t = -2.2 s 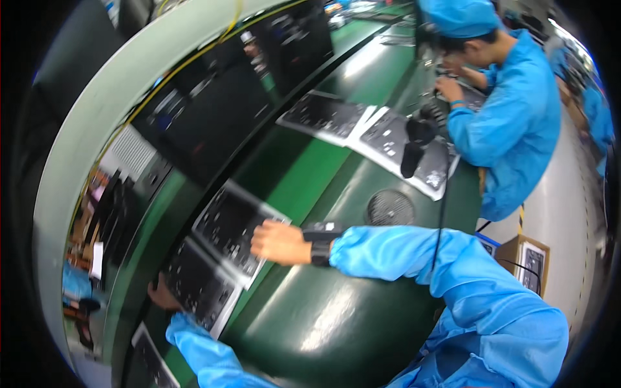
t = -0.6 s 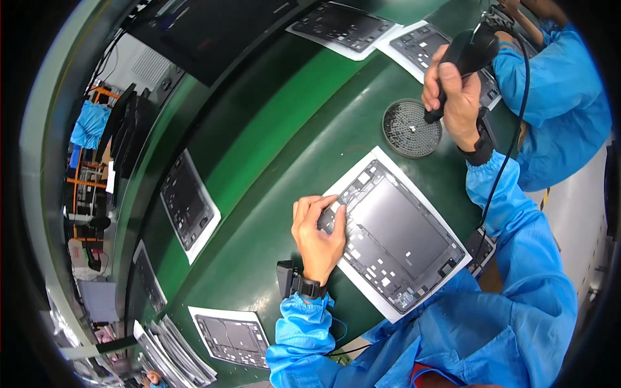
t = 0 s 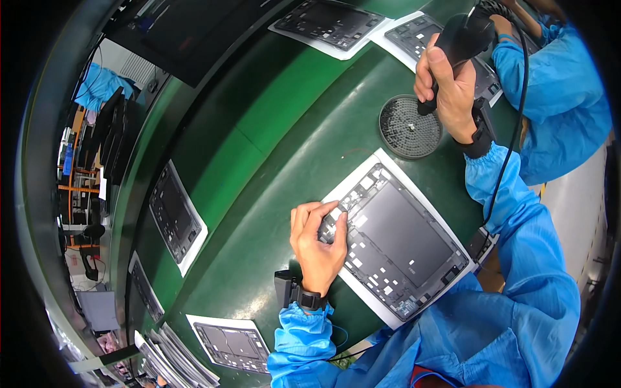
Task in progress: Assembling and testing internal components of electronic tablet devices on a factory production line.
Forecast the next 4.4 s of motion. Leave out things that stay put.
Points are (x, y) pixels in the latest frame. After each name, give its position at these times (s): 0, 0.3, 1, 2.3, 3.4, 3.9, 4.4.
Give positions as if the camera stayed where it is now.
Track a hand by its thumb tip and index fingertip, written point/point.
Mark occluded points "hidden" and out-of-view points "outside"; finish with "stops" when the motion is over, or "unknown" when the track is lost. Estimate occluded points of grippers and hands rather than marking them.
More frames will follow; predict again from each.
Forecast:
black electric screwdriver: (458, 50) (456, 49) (391, 108) (379, 113) (483, 70) stops
tablet chassis on white sheet: (393, 240) (394, 243) (396, 252) (392, 253) (395, 242) stops
right hand: (431, 46)/(427, 57) (428, 51)/(424, 57) (320, 169)/(320, 150) (301, 180)/(317, 186) (458, 71)/(451, 73) stops

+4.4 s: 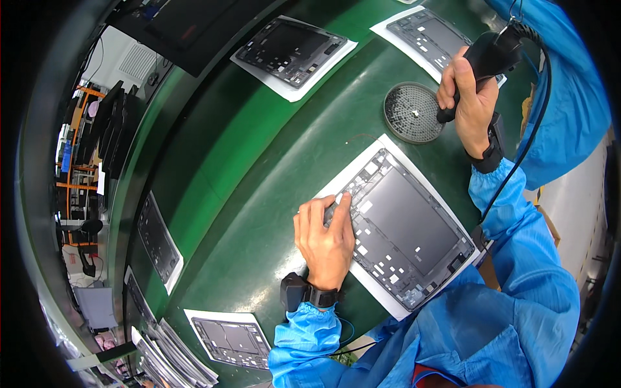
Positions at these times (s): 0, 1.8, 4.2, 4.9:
black electric screwdriver: (483, 63) (365, 104) stops
right hand: (458, 59)/(452, 60) (288, 176)/(300, 178) (287, 180)/(298, 179) (289, 183)/(301, 172)

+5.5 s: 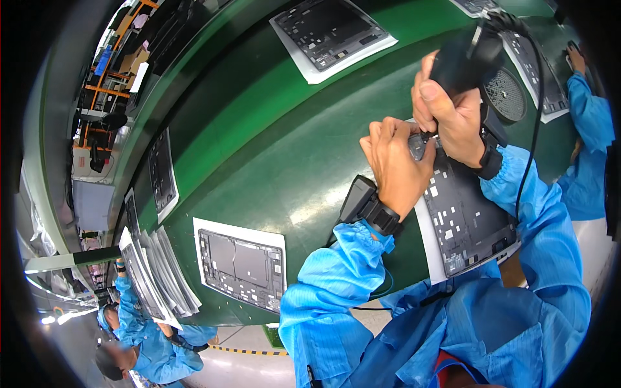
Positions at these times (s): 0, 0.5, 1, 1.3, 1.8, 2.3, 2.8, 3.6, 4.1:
black electric screwdriver: (463, 66) (553, 48) (553, 48) (553, 48) (553, 48) (553, 48) (545, 43) (544, 64) (543, 63)
tablet chassis on white sheet: (463, 199) (465, 194) (466, 200) (447, 150) (369, 67) (321, 39) stops
tablet chassis on white sheet: (330, 33) (330, 33) (314, 35) (317, 37) (240, 58) (364, 202) (511, 190) (511, 158) (508, 157)
left hand: (429, 145)/(417, 133) (415, 137)/(410, 135) (289, 67)/(268, 73) (289, 62)/(274, 67) (215, 81)/(197, 79) (323, 215)/(310, 212) (416, 194)/(401, 174) (430, 145)/(428, 132) (431, 145)/(428, 132)

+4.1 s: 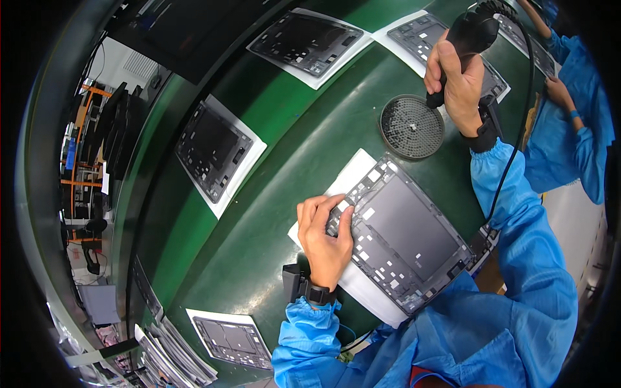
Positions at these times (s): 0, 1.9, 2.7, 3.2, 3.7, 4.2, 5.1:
black electric screwdriver: (465, 47) (377, 123) (466, 52) (467, 50) (423, 92) (356, 135) (347, 152)
tablet chassis on white sheet: (400, 236) (393, 254) (399, 240) (398, 238) (400, 245) (395, 253) (400, 252)
right hand: (443, 41)/(436, 48) (313, 175)/(323, 180) (444, 43)/(437, 50) (443, 46)/(435, 52) (368, 126)/(356, 101) (302, 183)/(306, 168) (297, 192)/(308, 194)

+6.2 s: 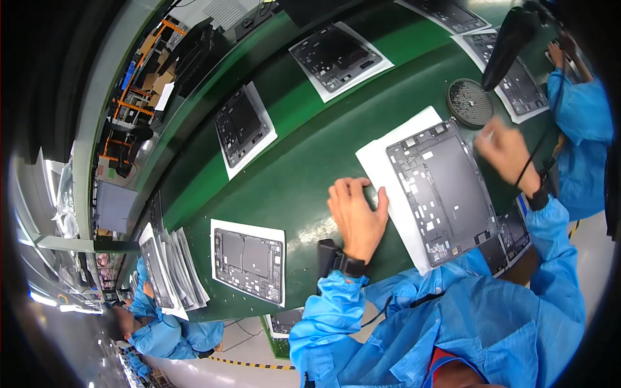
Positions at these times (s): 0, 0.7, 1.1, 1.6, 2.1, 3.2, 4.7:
black electric screwdriver: (508, 44) (508, 44) (508, 44) (508, 44) (508, 44) (508, 44) (505, 23)
tablet chassis on white sheet: (441, 192) (330, 179) (305, 105) (285, 83) stops
tablet chassis on white sheet: (338, 58) (330, 57) (329, 49) (406, 155) (400, 151) (400, 151) (429, 184)
tablet chassis on white sheet: (248, 262) (248, 262) (248, 262) (248, 262) (249, 262) (295, 233) (520, 60)
left hand: (378, 188)/(364, 181) (296, 175)/(272, 156) (281, 100)/(265, 93) (267, 98)/(255, 93) (228, 280)/(226, 279) (263, 270)/(238, 236) (389, 142)/(379, 117)
right hand: (480, 135)/(484, 124) (360, 80)/(346, 70) (367, 57)/(358, 54) (458, 208)/(447, 197) (292, 240)/(276, 217) (390, 241)/(370, 214) (495, 67)/(498, 15)

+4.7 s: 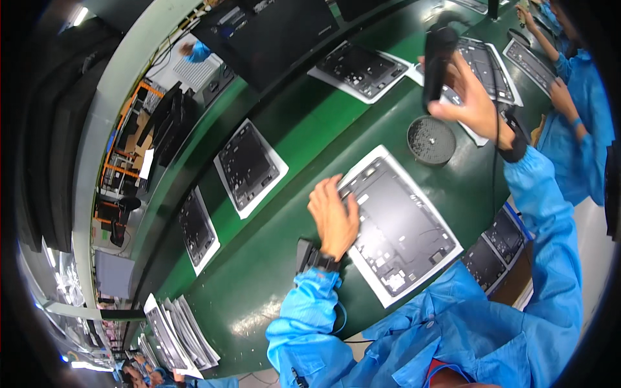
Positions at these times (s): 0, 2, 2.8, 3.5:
black electric screwdriver: (438, 60) (385, 111) (350, 146) (358, 139)
tablet chassis on white sheet: (396, 225) (410, 229) (410, 232) (411, 234)
left hand: (350, 198)/(337, 177) (365, 198)/(359, 189) unknown
right hand: (435, 109)/(434, 45) (395, 107)/(384, 100) (348, 150)/(349, 148) (369, 136)/(360, 132)

